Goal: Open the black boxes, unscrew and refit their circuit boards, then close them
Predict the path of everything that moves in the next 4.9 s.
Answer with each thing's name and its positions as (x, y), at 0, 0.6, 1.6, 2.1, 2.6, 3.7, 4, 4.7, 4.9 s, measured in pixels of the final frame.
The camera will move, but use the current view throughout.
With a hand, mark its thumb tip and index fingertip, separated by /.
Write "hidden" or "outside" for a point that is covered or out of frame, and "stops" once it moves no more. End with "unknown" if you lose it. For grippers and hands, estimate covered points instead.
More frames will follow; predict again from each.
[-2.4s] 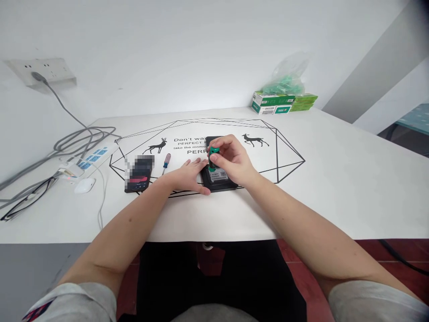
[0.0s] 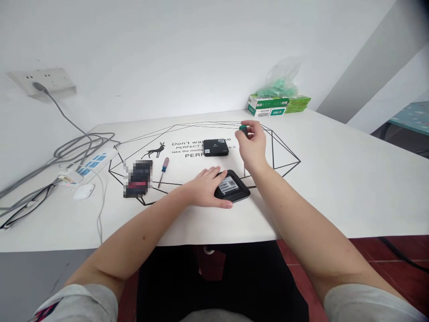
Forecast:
green and black screwdriver: (244, 134) (247, 170) (247, 171) (247, 170) hidden (243, 159) stops
black box with labels: (231, 187) (193, 150) (184, 151) (192, 151) stops
black box with labels: (215, 147) (215, 147) (215, 147) (215, 147) (215, 147) (209, 149) (209, 150) (214, 162) (213, 159)
left hand: (233, 207)/(225, 172) (190, 149)/(198, 142) (184, 153)/(173, 148) (187, 160)/(182, 159) (193, 162)/(192, 165) (192, 158)/(193, 157) (192, 158)/(193, 158) (200, 157)/(201, 160) (207, 166)/(208, 165)
right hand: (236, 132)/(237, 124) (238, 161)/(240, 156) (235, 160)/(238, 156) (236, 159)/(238, 157) (236, 155)/(237, 149) (196, 144)/(204, 140) (197, 146)/(204, 142) (201, 166)/(204, 159) (205, 166)/(204, 161)

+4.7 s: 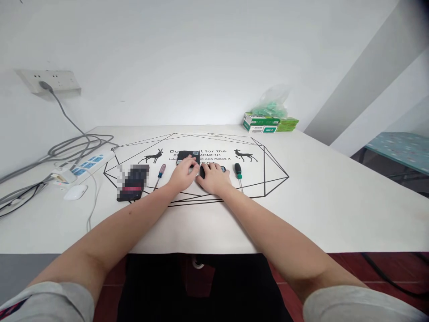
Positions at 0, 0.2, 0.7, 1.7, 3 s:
green and black screwdriver: (239, 174) (239, 174) (239, 174) (239, 174) (229, 162)
black box with labels: (212, 171) (213, 171) (210, 181) (209, 178) (208, 188)
left hand: (197, 166)/(198, 168) (204, 175)/(205, 174) (204, 175)/(205, 168) (206, 199)/(205, 163) (204, 206)/(209, 177)
right hand: (198, 175)/(201, 168) (201, 174)/(201, 170) (200, 179)/(197, 172) (215, 166)/(212, 162) (226, 165)/(228, 154)

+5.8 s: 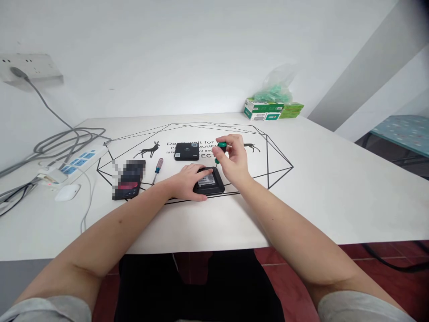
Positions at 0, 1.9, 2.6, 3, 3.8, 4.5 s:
left hand: (205, 200)/(213, 171) (207, 199)/(214, 173) (208, 199)/(214, 173) (208, 199)/(214, 172) (208, 199)/(213, 172) (211, 188)/(211, 170)

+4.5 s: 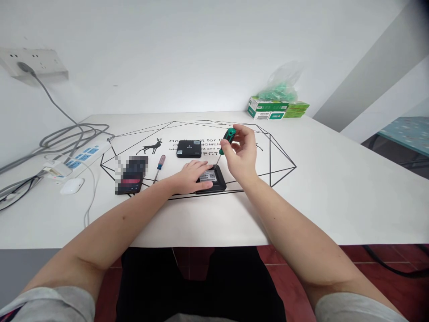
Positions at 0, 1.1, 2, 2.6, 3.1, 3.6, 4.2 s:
green and black screwdriver: (226, 143) (227, 141) (214, 151) stops
black box with labels: (211, 179) (208, 178) (221, 184) stops
left hand: (213, 186)/(213, 168) (202, 191)/(199, 166) (214, 207)/(209, 167) stops
right hand: (222, 141)/(232, 128) (222, 141)/(231, 128) (210, 150)/(214, 137) (210, 151)/(211, 140) (224, 146)/(214, 141) (214, 151)/(216, 136) (210, 151)/(214, 140)

